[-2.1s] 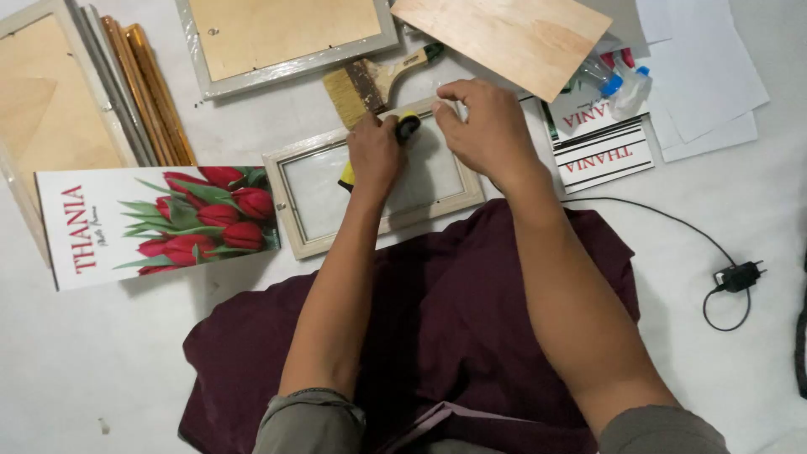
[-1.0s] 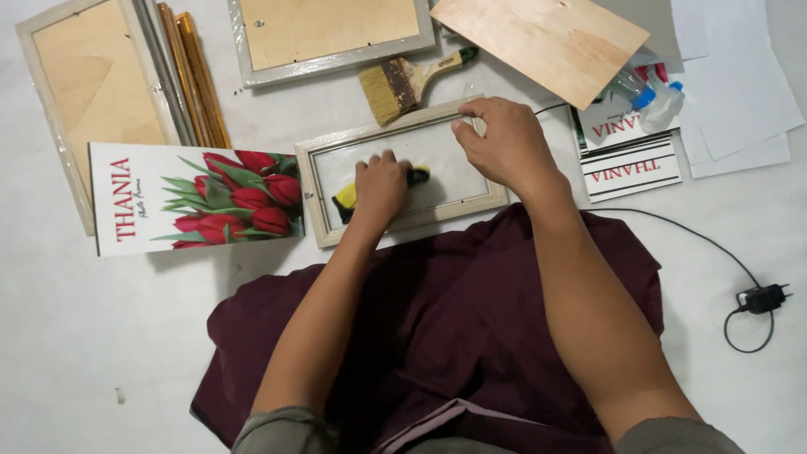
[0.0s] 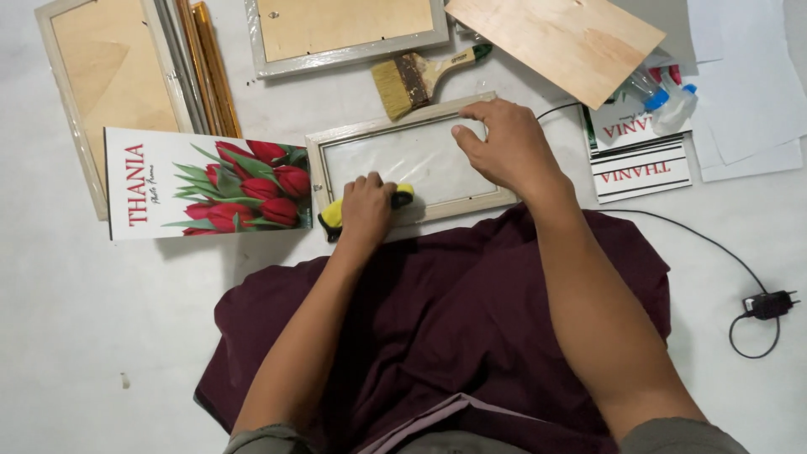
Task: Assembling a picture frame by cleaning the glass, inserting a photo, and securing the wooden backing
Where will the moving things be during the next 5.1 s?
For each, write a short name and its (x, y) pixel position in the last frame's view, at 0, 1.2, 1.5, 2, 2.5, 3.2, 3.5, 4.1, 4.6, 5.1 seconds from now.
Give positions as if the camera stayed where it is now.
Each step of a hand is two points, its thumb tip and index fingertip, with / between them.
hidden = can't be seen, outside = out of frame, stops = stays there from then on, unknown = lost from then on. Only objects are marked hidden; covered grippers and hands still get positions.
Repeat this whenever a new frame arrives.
yellow and black cloth: (364, 207) (351, 173) (346, 173) (352, 191) (330, 182) (323, 165) (336, 195) (359, 154) (406, 196) (421, 149)
left hand: (388, 192)/(395, 190) (348, 161)/(349, 162) (342, 159)/(342, 162) (343, 179)/(343, 180) (337, 164)/(335, 167) (337, 148)/(337, 149) (358, 180)/(359, 178) (369, 140)/(370, 141) (409, 197)/(407, 191) (417, 140)/(412, 136)
right hand: (459, 132)/(461, 120) (450, 139)/(452, 124) (449, 137)/(453, 122) (452, 140)/(451, 124) (452, 140)/(453, 124) (453, 138)/(455, 124) (453, 135)/(455, 119) (464, 126)/(464, 111) (478, 110)/(482, 90) (484, 106)/(489, 87)

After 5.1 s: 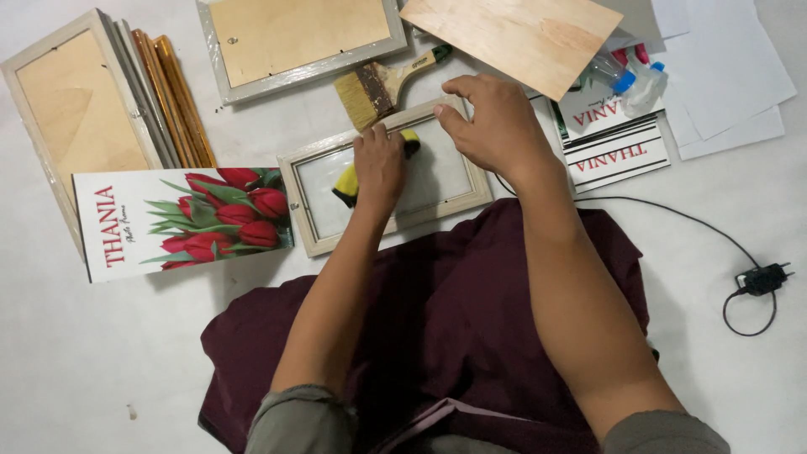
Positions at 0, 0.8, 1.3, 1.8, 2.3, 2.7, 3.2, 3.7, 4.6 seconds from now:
yellow and black cloth: (375, 166) (383, 158) (399, 189) (395, 173) (451, 126) (553, 149) (546, 150) stops
left hand: (395, 144)/(391, 141) (425, 134)/(421, 127) (439, 178)/(437, 172) (447, 164)/(443, 155) (477, 172)/(475, 163) (513, 165)/(509, 164) (392, 180)/(372, 151) (348, 201)/(326, 182) (527, 73)/(530, 79)
right hand: (444, 110)/(450, 89) (442, 109)/(443, 93) (434, 116)/(436, 99) (437, 109)/(435, 91) (442, 96)/(444, 76) (444, 99)/(445, 82) (442, 108)/(442, 96) (414, 147)/(410, 133) (409, 137)/(406, 122)

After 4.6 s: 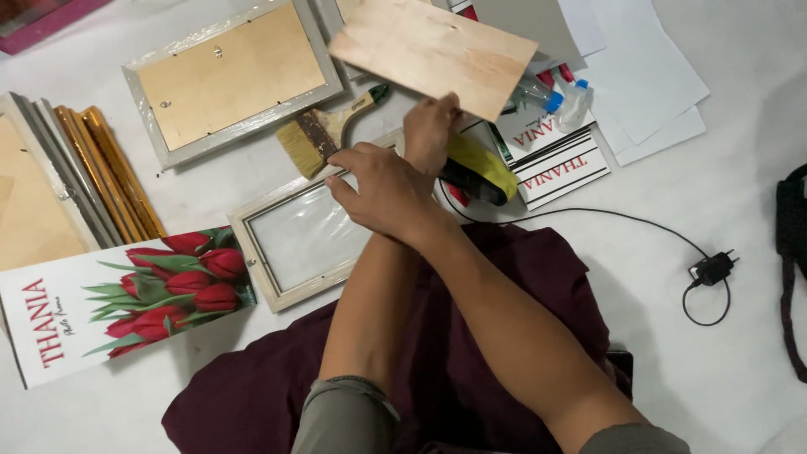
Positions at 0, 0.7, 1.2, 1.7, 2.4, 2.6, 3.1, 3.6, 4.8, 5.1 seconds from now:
wide paintbrush with green-tipped handle: (329, 130) (329, 130) (329, 130) (334, 132) (302, 244) (326, 208) (237, 254) (221, 293) (246, 289) (262, 274)
thin plywood backing board: (432, 50) (470, 74) (451, 64) stops
left hand: (451, 98)/(455, 103) (463, 124)/(462, 144) (393, 125)/(388, 108) (368, 104)/(361, 87) (297, 251)/(251, 206) (232, 233)/(213, 212) (230, 219)/(218, 204) (226, 216)/(217, 201) (246, 209)/(243, 197) (244, 209)/(244, 197)
right hand: (335, 181)/(332, 165) (331, 184)/(328, 171) (350, 151)/(347, 145) (375, 144)/(376, 141) (317, 242)/(315, 219) (363, 187)/(364, 163) (323, 218)/(310, 196) (287, 260)/(294, 245) (313, 249)/(309, 228) (329, 234)/(328, 215)

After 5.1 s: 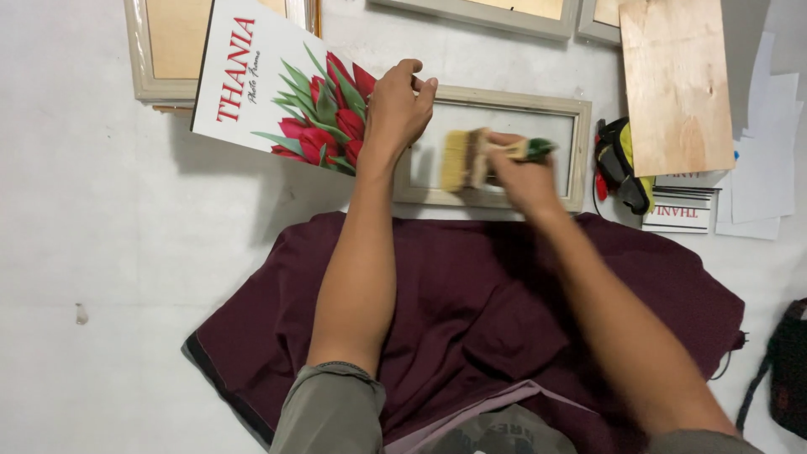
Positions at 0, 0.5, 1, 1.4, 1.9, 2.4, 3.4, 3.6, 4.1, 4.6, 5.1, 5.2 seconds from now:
wide paintbrush with green-tipped handle: (492, 156) (519, 155) (538, 143) (569, 150) (462, 134) (459, 133) (592, 161) (526, 156) (544, 153) (481, 129) (588, 143) (609, 149)
left hand: (430, 80)/(415, 67) (432, 83)/(418, 70) (429, 85)/(416, 72) (434, 86)/(421, 73) (432, 85)/(417, 72) (434, 88)/(418, 75) (432, 86)/(418, 75) (435, 88)/(421, 77) stops
right hand: (493, 156)/(487, 138) (517, 156)/(516, 167) (545, 140)/(543, 128) (586, 147)/(584, 146) (464, 138)/(469, 124) (457, 129)/(453, 120) (586, 152)/(588, 155) (521, 153)/(522, 160) (546, 150)/(545, 140) (470, 134)/(462, 122) (593, 139)/(596, 127) (615, 137)/(633, 140)

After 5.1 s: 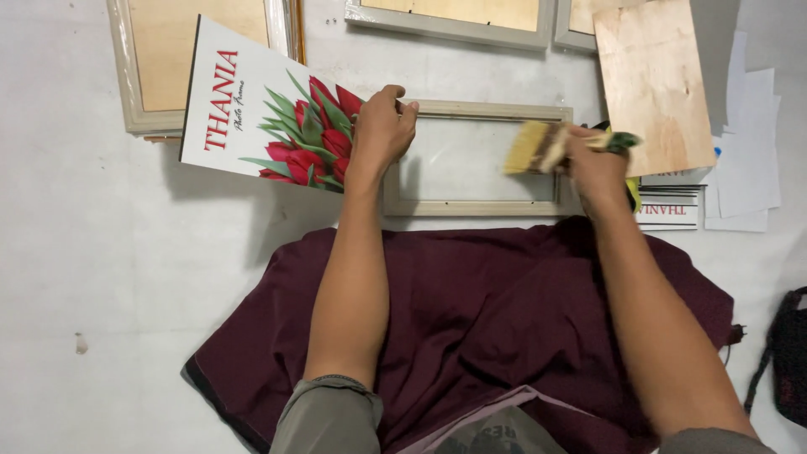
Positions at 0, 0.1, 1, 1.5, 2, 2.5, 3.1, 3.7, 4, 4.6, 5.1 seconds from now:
wide paintbrush with green-tipped handle: (562, 146) (583, 150) (493, 177) (480, 165) (530, 165) (460, 163) (575, 160) (455, 141) (455, 170) (557, 167) (570, 155)
left hand: (412, 106)/(401, 95) (412, 104)/(401, 93) (413, 105)/(402, 94) (412, 106)/(402, 95) (409, 106)/(399, 96) (410, 106)/(401, 96) (407, 105)/(398, 95) (410, 106)/(399, 96) (411, 108)/(400, 97) (410, 113)/(397, 103) (406, 127)/(392, 116)
right hand: (570, 140)/(572, 128) (591, 138)/(609, 139) (500, 183)/(495, 158) (474, 171)/(467, 158) (536, 167)/(528, 151) (449, 166)/(446, 151) (575, 156)/(586, 143) (457, 135)/(466, 128) (447, 168)/(449, 151) (552, 163)/(555, 147) (557, 158)/(555, 138)

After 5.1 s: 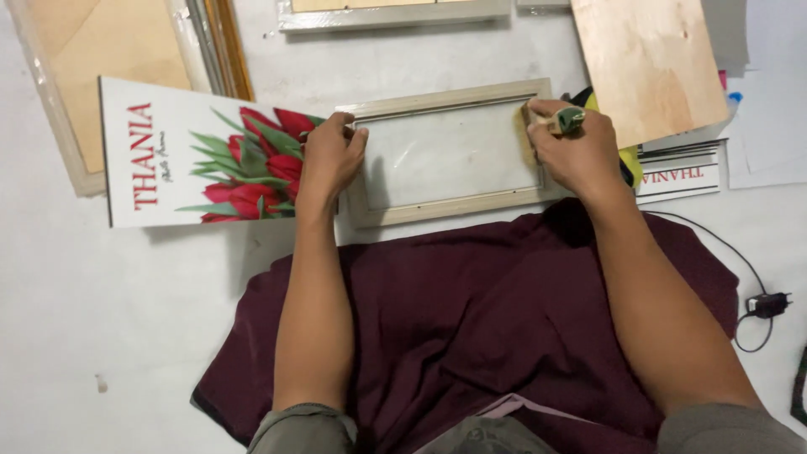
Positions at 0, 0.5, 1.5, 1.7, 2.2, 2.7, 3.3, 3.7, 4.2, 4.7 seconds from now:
wide paintbrush with green-tipped handle: (547, 126) (464, 166) (479, 150) (410, 156) (461, 133) (378, 135) (475, 107) (487, 109) (490, 140) (379, 156)
left hand: (361, 131)/(351, 121) (458, 192)/(438, 130) (500, 150)/(485, 136) (425, 160)/(404, 139) (468, 144)/(457, 127) (399, 137)/(384, 150) (492, 114)/(476, 130) (509, 108)/(490, 122) (508, 146)/(483, 143) (391, 169)/(370, 165)
right hand: (531, 132)/(527, 109) (453, 177)/(450, 148) (594, 80)/(594, 61) (610, 76)/(608, 57) (641, 67)/(642, 48) (644, 62)/(644, 46) (639, 67)/(637, 51) (632, 71)/(629, 57) (629, 73)/(626, 56) (625, 74)/(621, 59)

